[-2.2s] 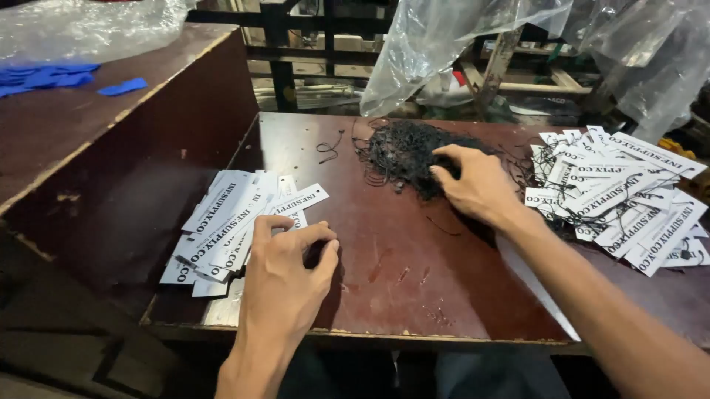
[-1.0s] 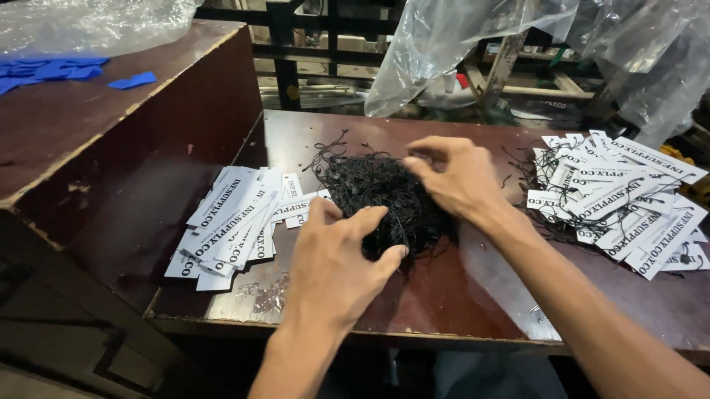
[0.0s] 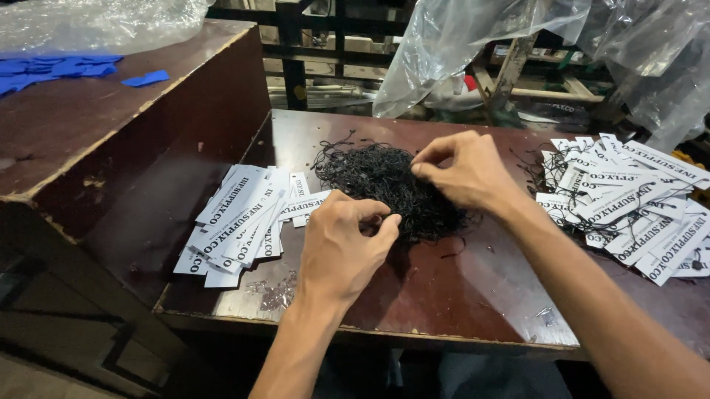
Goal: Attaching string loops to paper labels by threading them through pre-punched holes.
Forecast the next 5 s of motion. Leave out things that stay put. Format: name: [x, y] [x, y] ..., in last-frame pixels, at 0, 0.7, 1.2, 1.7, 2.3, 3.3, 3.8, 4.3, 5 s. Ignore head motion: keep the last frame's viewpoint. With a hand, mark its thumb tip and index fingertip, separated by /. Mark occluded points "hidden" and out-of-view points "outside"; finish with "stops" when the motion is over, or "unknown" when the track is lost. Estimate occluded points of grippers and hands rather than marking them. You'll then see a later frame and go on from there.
tangled pile of black string loops: [386, 188] [386, 188] [386, 188] [396, 186] [394, 179] [409, 171] stops
black string loop: hidden [445, 134] [429, 164] [349, 145] [305, 148] [268, 174] [381, 205] [410, 216] [405, 217]
left hand: [394, 220]/[385, 215] [417, 186]/[408, 156] [411, 174]/[408, 162] [348, 152]/[354, 155] [298, 141]/[301, 148] [260, 164]/[261, 172] [380, 197]/[388, 200] [405, 227]/[420, 234] [405, 227]/[420, 196]
right hand: [414, 173]/[411, 167] [456, 112]/[451, 120] [453, 155]/[444, 146] [407, 218]/[404, 203] [437, 198]/[427, 179] [410, 207]/[403, 208] [387, 179]/[367, 208] [406, 180]/[394, 187] [397, 190]/[390, 217]

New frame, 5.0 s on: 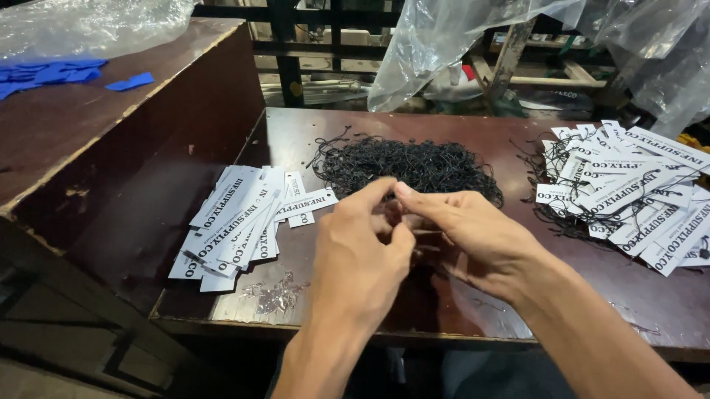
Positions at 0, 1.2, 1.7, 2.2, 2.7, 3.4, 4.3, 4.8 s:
white printed paper label: hidden hidden [252, 191] [256, 193] [350, 247] [375, 250] [385, 255] [389, 256]
black string loop: [402, 216] [395, 263] [393, 265] [394, 265] [400, 257] [408, 236] [395, 213] [399, 214]
left hand: [402, 226]/[417, 194] [254, 217]/[245, 182] [249, 212]/[238, 174] [246, 198]/[256, 184] [366, 214]/[361, 200] [390, 214]/[390, 199] [394, 213]/[389, 207] [394, 215]/[403, 205]
right hand: [393, 188]/[386, 215] [406, 194]/[404, 204] [396, 202]/[396, 213] [393, 203]/[393, 220] [395, 216]/[393, 230] [396, 214]/[389, 218] [397, 211]/[384, 226] [397, 211]/[387, 227]

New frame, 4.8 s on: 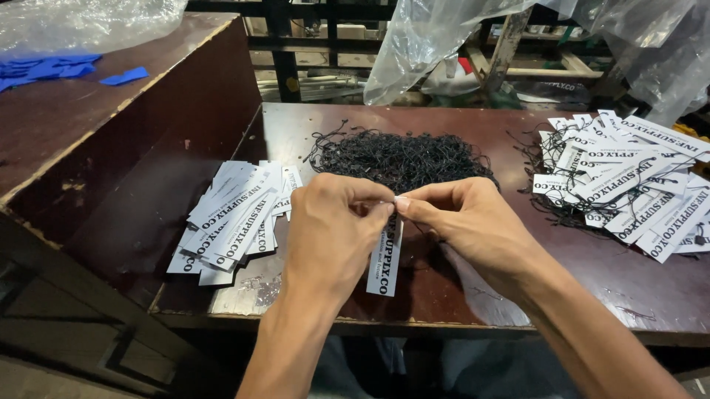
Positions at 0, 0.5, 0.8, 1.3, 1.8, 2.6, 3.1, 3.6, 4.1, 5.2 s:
white printed paper label: [386, 246] [398, 222] [405, 200] [422, 168] [449, 143] [515, 132] [648, 136] [641, 136] stops
black string loop: [395, 204] [406, 202] [410, 197] [422, 183] [444, 160] [518, 139] [649, 142] hidden hidden hidden
black string loop: hidden hidden hidden [454, 233] [454, 233] [454, 233] [454, 233] [454, 233] [454, 233] [496, 206]
left hand: [391, 204]/[399, 195] [387, 214]/[401, 220] [384, 226]/[402, 236] [379, 235]/[391, 245] [373, 243]/[386, 251] [370, 260]/[373, 248] [368, 258]/[375, 249] [364, 259]/[374, 251] [363, 255]/[374, 252] [433, 239]/[434, 225]
right hand: [394, 200]/[384, 217] [407, 183]/[402, 189] [423, 168]/[415, 172] [451, 137]/[448, 141] [482, 113]/[484, 116] [553, 114]/[555, 117] [690, 133]/[688, 129] [678, 138]/[692, 151] [542, 173]/[556, 176] [519, 200]/[514, 229]

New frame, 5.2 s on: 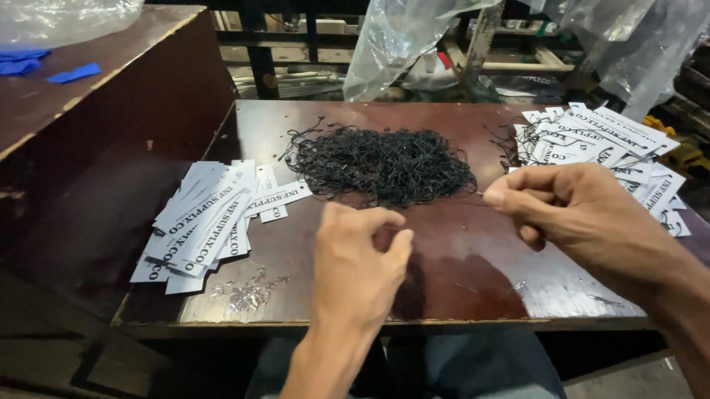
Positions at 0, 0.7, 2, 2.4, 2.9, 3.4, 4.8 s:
white printed paper label: hidden hidden hidden hidden hidden [226, 194] [343, 203]
black string loop: [466, 199] [509, 161] [467, 147] [470, 110] [409, 175] [397, 190] [378, 194]
black string loop: hidden hidden hidden [330, 192] [302, 210] stops
left hand: [407, 235]/[407, 220] [402, 203]/[395, 209] [372, 136]/[374, 136] [334, 180]/[333, 179] [234, 198]/[215, 176] [220, 178]/[226, 183] [362, 199]/[362, 189]
right hand: [489, 193]/[485, 222] [570, 138]/[566, 161] [478, 147]/[470, 169] [498, 108]/[487, 120] [424, 158]/[426, 172] [407, 175]/[413, 168] [375, 187]/[379, 175]

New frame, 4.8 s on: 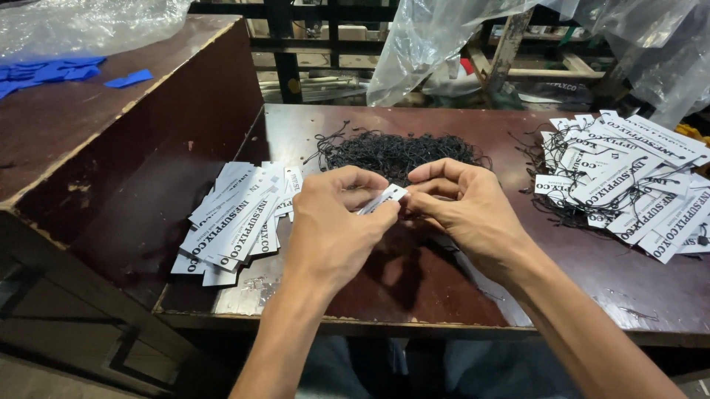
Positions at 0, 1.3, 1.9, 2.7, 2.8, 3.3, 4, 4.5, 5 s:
white printed paper label: [375, 207] [379, 213] [375, 204] [388, 192] [389, 191] [408, 184] [418, 179] [429, 178] [429, 184]
black string loop: [408, 199] [402, 198] [399, 198] [394, 187] [394, 187] [394, 191] [407, 186] [432, 185] [441, 189]
left hand: [394, 204]/[393, 194] [397, 196]/[404, 199] [382, 191]/[394, 205] [354, 188]/[361, 189] [350, 188]/[360, 189] [333, 189]/[340, 192] [304, 192]/[309, 198] [301, 196]/[306, 198] [366, 187]/[356, 168]
right hand: [404, 193]/[408, 181] [406, 192]/[410, 185] [407, 196]/[404, 200] [432, 184]/[430, 183] [433, 183]/[433, 182] [446, 181]/[445, 177] [456, 182]/[457, 176] [477, 173]/[472, 168] [473, 176]/[470, 172]

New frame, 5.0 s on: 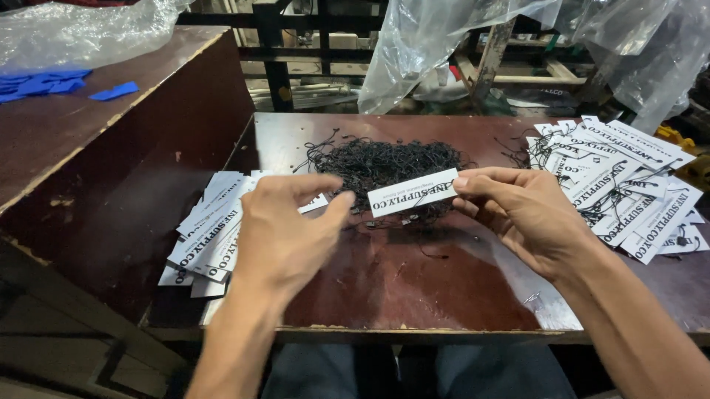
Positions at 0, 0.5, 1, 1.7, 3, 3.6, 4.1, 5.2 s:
white printed paper label: [414, 193] [405, 218] [411, 220] [500, 163] [591, 159] stops
black string loop: [426, 197] [426, 196] [430, 197] [500, 166] hidden hidden hidden hidden
black string loop: hidden hidden hidden hidden hidden [390, 220] [393, 229] [406, 224]
left hand: [351, 197]/[342, 178] [418, 207]/[414, 200] [423, 208]/[420, 205] [417, 211]/[405, 190] [369, 224]/[376, 235] [357, 219]/[367, 208] [370, 225]/[371, 232] [385, 250]/[389, 268]
right hand: [457, 184]/[454, 179] [447, 184]/[433, 177] [440, 200]/[431, 183] [545, 163]/[546, 164] [589, 155]/[612, 166] [448, 215]/[450, 220] [408, 230]/[410, 240] [429, 159]/[423, 162]

